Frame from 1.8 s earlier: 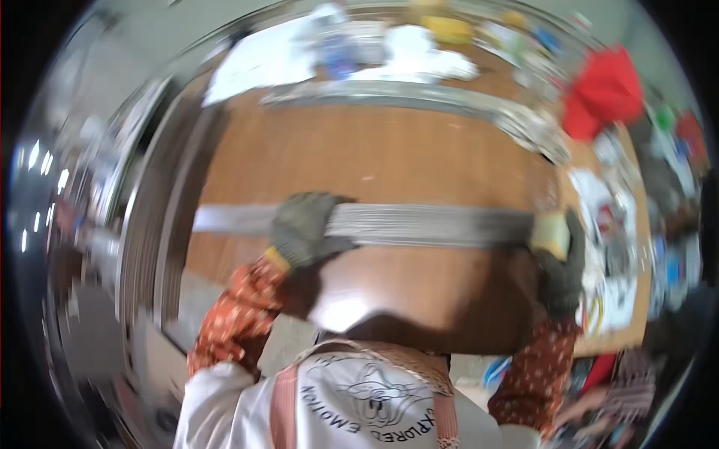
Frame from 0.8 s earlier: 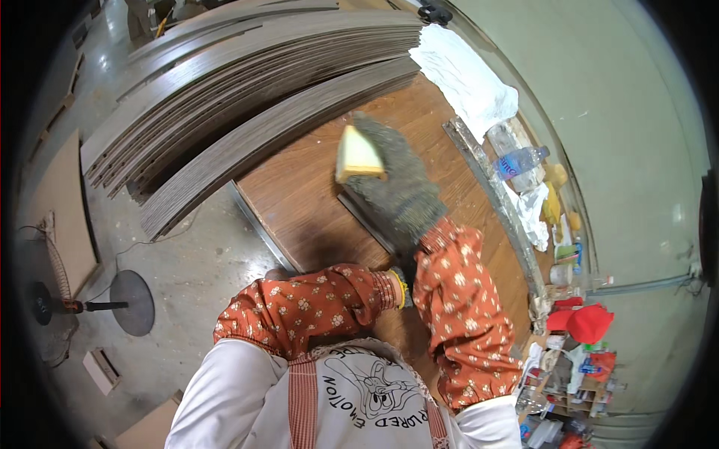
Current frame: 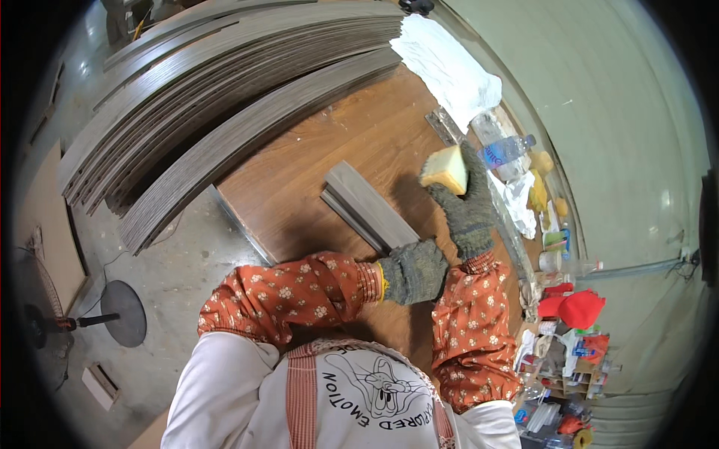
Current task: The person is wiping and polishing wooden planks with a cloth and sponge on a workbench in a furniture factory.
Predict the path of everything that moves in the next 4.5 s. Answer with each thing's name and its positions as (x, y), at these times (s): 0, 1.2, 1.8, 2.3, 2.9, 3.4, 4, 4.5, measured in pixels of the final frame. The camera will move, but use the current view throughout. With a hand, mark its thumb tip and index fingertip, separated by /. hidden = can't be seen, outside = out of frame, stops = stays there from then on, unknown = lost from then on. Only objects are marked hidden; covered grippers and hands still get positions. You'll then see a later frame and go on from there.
yellow sponge: (445, 169) (358, 144) (354, 206) (340, 219) (488, 374) (506, 364) (524, 341) (524, 341)
off-white wiping cloth: hidden hidden hidden (503, 386) (503, 386) (503, 386) (504, 381) (523, 339)
left hand: (428, 286)/(432, 271) (446, 303)/(460, 303) (424, 311)/(440, 304) (374, 367)/(394, 361) (441, 322)/(457, 291) (429, 323)/(445, 289) (388, 295)/(415, 253) (384, 286)/(400, 241)
right hand: (429, 185)/(462, 149) (347, 169)/(360, 114) (366, 222)/(369, 178) (363, 232)/(359, 210) (491, 376)/(511, 378) (504, 363)/(526, 362) (498, 386)/(505, 383) (514, 348)/(522, 338)

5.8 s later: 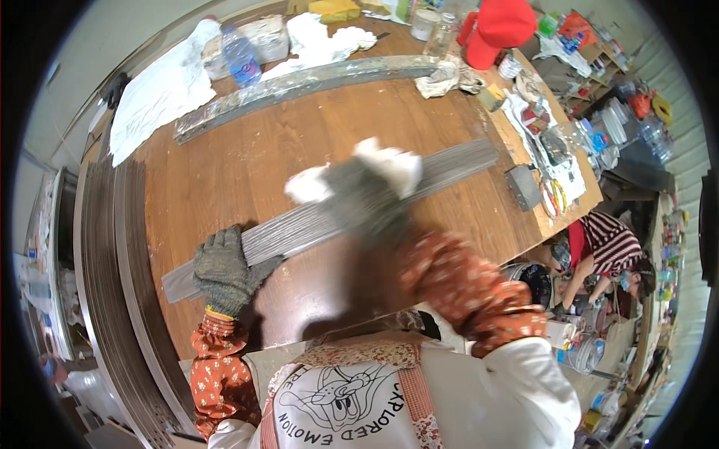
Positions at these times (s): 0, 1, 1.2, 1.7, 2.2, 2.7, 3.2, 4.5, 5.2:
off-white wiping cloth: (365, 171) (440, 118) (464, 104) (425, 112) (440, 62) outside (442, 21) (437, 54) (402, 169)
left hand: (283, 257)/(247, 224) (445, 154)/(410, 119) (414, 150)/(392, 133) (424, 118)/(413, 95) (437, 55)/(416, 40) (357, 120)/(335, 103) (342, 145)/(329, 129) (317, 252)/(291, 176) (266, 265)/(231, 233)
right hand: (344, 184)/(354, 173) (450, 149)/(447, 105) (451, 112)/(445, 71) (439, 111)/(407, 104) (455, 74)/(405, 73) outside (443, 33)/(440, 21) (444, 61)/(432, 38) (402, 190)/(406, 164)

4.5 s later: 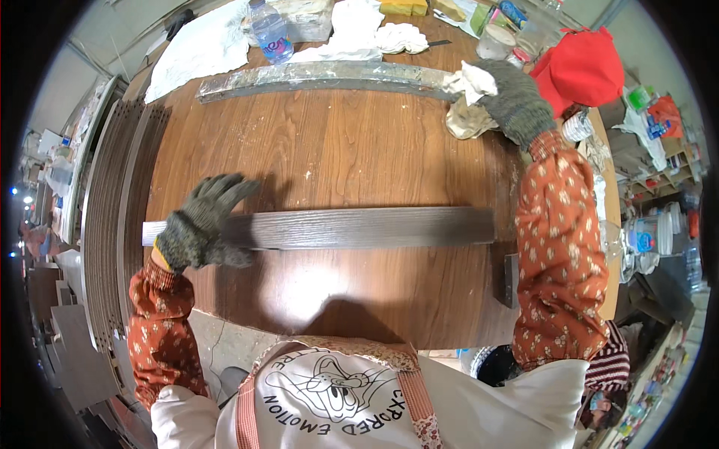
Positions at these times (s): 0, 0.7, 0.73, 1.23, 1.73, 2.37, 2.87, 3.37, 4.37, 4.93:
off-white wiping cloth: (470, 82) (367, 208) (339, 210) (432, 186) (319, 202) (373, 215) (460, 207) (214, 237) (242, 227) (121, 221)
left hand: (252, 257)/(251, 180) (224, 245)/(204, 207) (225, 245)/(205, 206) (224, 244)/(206, 206) (216, 242)/(198, 206) (213, 240)/(196, 204) (248, 271)/(235, 189) (204, 251)/(227, 235) (261, 239)/(230, 215) (130, 229)/(134, 224)
right hand: (479, 93)/(472, 59) (357, 231)/(376, 203) (326, 238)/(345, 210) (424, 195)/(446, 195) (317, 218)/(345, 192) (369, 237)/(397, 211) (515, 233)/(491, 203) (342, 220)/(347, 193) (370, 209)/(374, 198) (367, 206)/(372, 199)

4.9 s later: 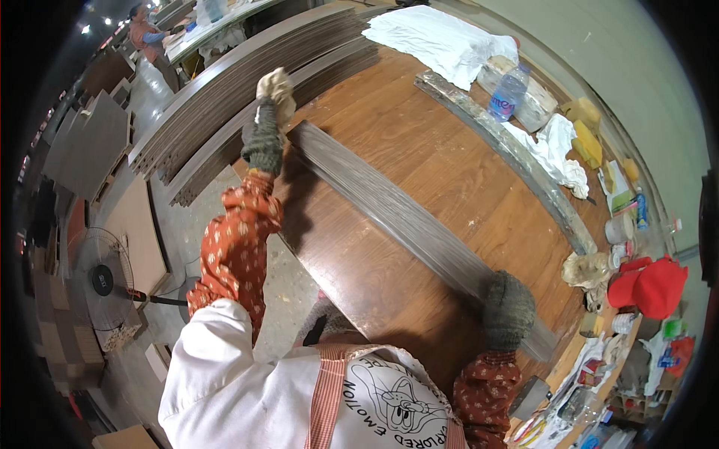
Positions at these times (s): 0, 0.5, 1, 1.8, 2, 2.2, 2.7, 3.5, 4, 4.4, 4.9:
off-white wiping cloth: (276, 94) (356, 148) (330, 103) (235, 108) (312, 119) (342, 129) (391, 145) (373, 105) (361, 136) (384, 166) (384, 166)
small clear bottle with white cap: (589, 268) (589, 268) (589, 268) (589, 268) (578, 260) (584, 271) (461, 173) (512, 192) (563, 239) (570, 239) (570, 239)
left hand: (280, 110)/(284, 109) (352, 154)/(353, 141) (322, 118)/(331, 120) (208, 110)/(225, 99) (272, 106)/(303, 100) (318, 118)/(338, 113) (393, 164)/(399, 150) (366, 120)/(371, 109) (359, 162)/(356, 138) (371, 190)/(379, 164) (370, 179)/(380, 153)
right hand: (499, 280)/(501, 277) (500, 281)/(504, 279) (506, 284)/(505, 284) (567, 277)/(579, 289) (561, 252)/(582, 253) (588, 255)/(599, 264) (480, 209)/(501, 168) (514, 184)/(539, 170) (558, 252)/(576, 253) (469, 288)/(498, 261) (464, 289)/(497, 266)

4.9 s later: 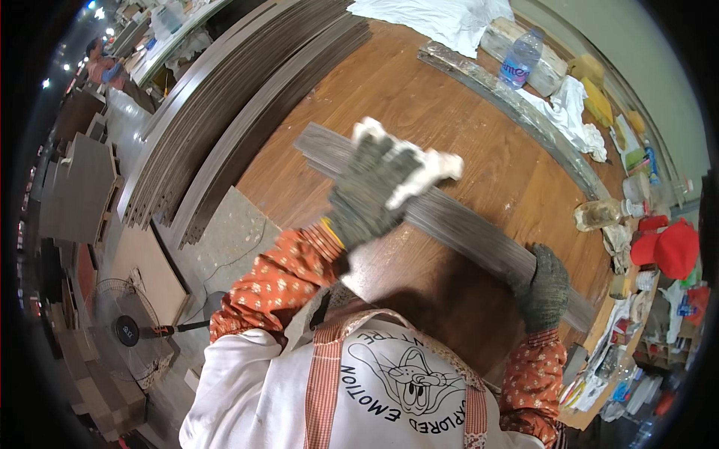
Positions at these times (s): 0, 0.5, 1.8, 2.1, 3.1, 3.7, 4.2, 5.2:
off-white wiping cloth: (413, 165) (265, 130) (284, 74) (446, 167) (602, 237) (315, 112) (419, 124) (477, 143)
long grey wood-grain plank: (449, 221) (449, 221) (449, 221) (449, 221) (446, 215) (413, 183) (371, 196) (290, 142)
left hand: (399, 182)/(406, 151) (284, 149)/(286, 135) (265, 78)/(282, 63) (385, 185)/(393, 124) (425, 217)/(439, 183) (451, 208)/(451, 198) (335, 211)/(323, 177) (252, 235)/(232, 208)
right hand: (508, 274)/(536, 247) (511, 274)/(538, 249) (505, 263)/(538, 233) (498, 206)/(521, 169) (609, 266)/(623, 251) (329, 117)/(322, 106) (447, 173)/(427, 112) (476, 127)/(498, 104)

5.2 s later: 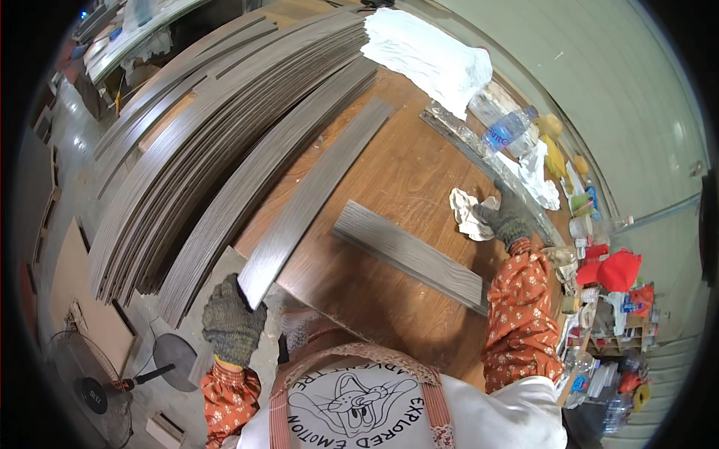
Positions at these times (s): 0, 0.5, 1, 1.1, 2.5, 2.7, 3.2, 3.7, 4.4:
off-white wiping cloth: (472, 213) (468, 145) (297, 110) (323, 90) (416, 193) (442, 213) (465, 235) (497, 266) (555, 319)
long grey wood-grain plank: (303, 208) (292, 225) (292, 225) (292, 225) (292, 225) (298, 227) (251, 160) (292, 126) (292, 126)
left hand: (259, 309)/(229, 278) (223, 287)/(187, 257) (210, 278)/(175, 246) (210, 278)/(175, 246) (256, 309)/(227, 277) (249, 321)/(220, 285) (199, 272)/(167, 235) (236, 221)/(211, 195) (439, 280)/(453, 244)
right hand: (475, 201)/(492, 180) (455, 153)/(468, 139) (291, 119)/(310, 104) (302, 105)/(322, 94) (412, 204)/(426, 198) (435, 222)/(448, 220) (458, 245)/(472, 244) (486, 274)/(501, 275) (539, 328)/(547, 328)

